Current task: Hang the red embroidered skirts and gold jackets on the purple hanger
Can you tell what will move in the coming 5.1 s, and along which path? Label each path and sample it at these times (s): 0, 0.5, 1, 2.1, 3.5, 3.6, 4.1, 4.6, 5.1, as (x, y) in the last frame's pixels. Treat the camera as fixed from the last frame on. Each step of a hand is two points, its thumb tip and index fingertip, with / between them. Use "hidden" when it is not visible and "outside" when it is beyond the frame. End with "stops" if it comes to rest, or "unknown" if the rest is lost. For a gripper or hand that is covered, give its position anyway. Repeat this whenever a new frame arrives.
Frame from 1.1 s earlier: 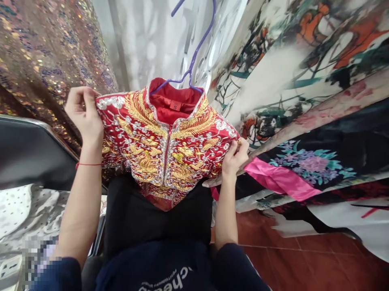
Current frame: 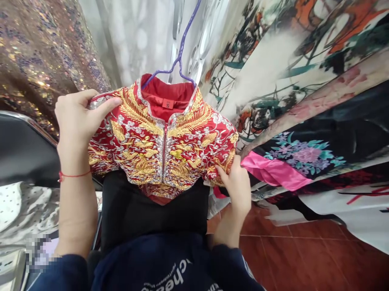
red and gold embroidered jacket: (164, 144) (168, 139) (165, 134) (164, 136) (174, 140) (174, 142) (173, 141) (173, 140) (176, 139)
left hand: (118, 102)/(93, 115) (132, 104)/(116, 109) (156, 93)/(136, 101) (150, 97)/(136, 110) (159, 166)/(156, 168) (158, 166)/(153, 169) (156, 166)/(156, 168) (151, 166)/(151, 173) (139, 164)/(140, 171)
right hand: (218, 165)/(227, 161) (212, 136)/(221, 122) (185, 105)/(197, 115) (169, 123)/(165, 136) (157, 169)/(159, 177) (157, 169)/(159, 177) (158, 170)/(158, 176) (156, 174)/(157, 180) (156, 177)/(159, 180)

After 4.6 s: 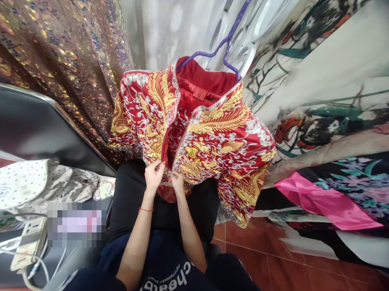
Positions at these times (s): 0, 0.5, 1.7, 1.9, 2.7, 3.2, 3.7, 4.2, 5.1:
red and gold embroidered jacket: (191, 137) (195, 137) (197, 141) (202, 140) (218, 161) (246, 178) (233, 203) (221, 189) (155, 247)
red embroidered skirt: (167, 190) (167, 190) (167, 190) (167, 190) (164, 154) (173, 165) (167, 171) (155, 166) (155, 166)
left hand: (165, 162)/(164, 168) (153, 158)/(153, 166) (148, 129)/(117, 104) (128, 96)/(103, 65) (152, 98)/(140, 103) (144, 93)/(135, 102) (152, 108)/(143, 105) (206, 191)/(198, 164) (132, 206)/(145, 193)
right hand: (168, 169)/(168, 176) (168, 173)/(170, 177) (220, 93)/(220, 102) (218, 95)/(218, 104) (235, 118)/(228, 124) (325, 135)/(299, 151) (334, 176)/(290, 183) (201, 169)/(200, 164) (213, 263)/(240, 249)

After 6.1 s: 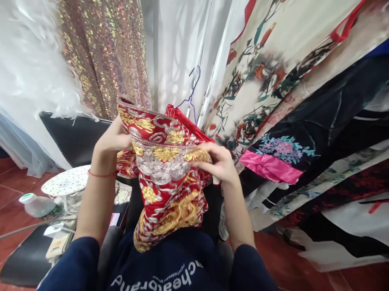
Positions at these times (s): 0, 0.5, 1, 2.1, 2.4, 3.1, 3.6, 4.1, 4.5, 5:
red and gold embroidered jacket: (167, 170) (159, 154) (93, 116) (110, 132) (110, 132) (109, 130) (108, 130) (110, 136) (82, 120) (81, 127)
red embroidered skirt: (188, 125) (188, 125) (188, 125) (183, 152) (189, 157) (186, 155) (185, 152) stops
left hand: (163, 141)/(164, 133) (146, 128)/(153, 122) (77, 95)/(81, 95) (170, 108)/(168, 116) (171, 118)/(167, 124) (146, 135)/(136, 125) (133, 129)/(131, 124) (130, 132)/(121, 121) (93, 122)/(84, 114) (153, 113)/(154, 106)
right hand: (189, 167)/(188, 156) (169, 123)/(170, 117) (123, 125)/(110, 120) (198, 158)/(196, 160) (177, 143)/(177, 142) (172, 135)/(172, 138) (147, 140)/(143, 150) (130, 120)/(126, 127) (102, 116)/(113, 128) (151, 136)/(153, 136)

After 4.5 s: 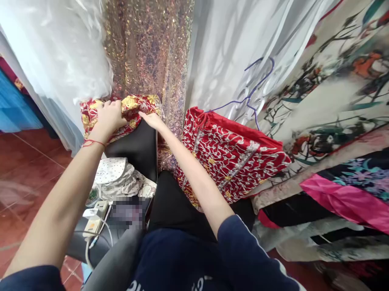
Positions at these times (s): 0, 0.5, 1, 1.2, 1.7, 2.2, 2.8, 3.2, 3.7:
red and gold embroidered jacket: (122, 113) (120, 121) stops
red embroidered skirt: (225, 158) (222, 159) (228, 164) (229, 165) (232, 167) (231, 169) (227, 169) (232, 167) (226, 166)
left hand: (130, 116)/(122, 106) (192, 110)/(192, 103) (208, 120)/(204, 126) (209, 123)/(205, 130) (208, 126)/(205, 130) (208, 126)/(206, 131) (209, 126)/(206, 129) (203, 134)/(206, 128) (195, 136)/(205, 126)
right hand: (139, 110)/(147, 123) (185, 136)/(187, 136) (205, 133)/(206, 124) (210, 139)/(208, 133) (213, 140)/(213, 143) (216, 139)/(219, 150) (228, 150)/(230, 163) (209, 131)/(211, 141) (233, 156)/(236, 168)

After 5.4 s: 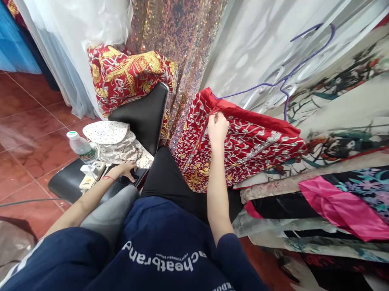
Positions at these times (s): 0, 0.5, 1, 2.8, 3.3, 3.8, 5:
red embroidered skirt: (234, 145) (235, 144) (235, 145) (233, 145) (237, 146) (234, 147) (212, 152)
left hand: (135, 183)/(135, 172) (135, 184)/(136, 173) (136, 184)/(135, 174) (227, 106)/(219, 107) (229, 103)/(218, 108) (229, 102)/(216, 108) (181, 104)/(183, 100)
right hand: (214, 115)/(209, 117) (215, 116)/(208, 118) (214, 116)/(209, 118) (218, 111)/(214, 122) (211, 127)/(205, 132) unknown

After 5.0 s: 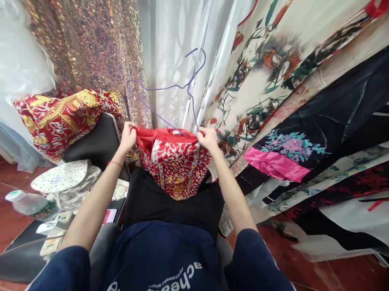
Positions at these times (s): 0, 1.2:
red embroidered skirt: (175, 160) (174, 173)
left hand: (134, 129)/(134, 125) (145, 140)/(147, 147)
right hand: (199, 132)/(201, 137) (200, 160)/(209, 169)

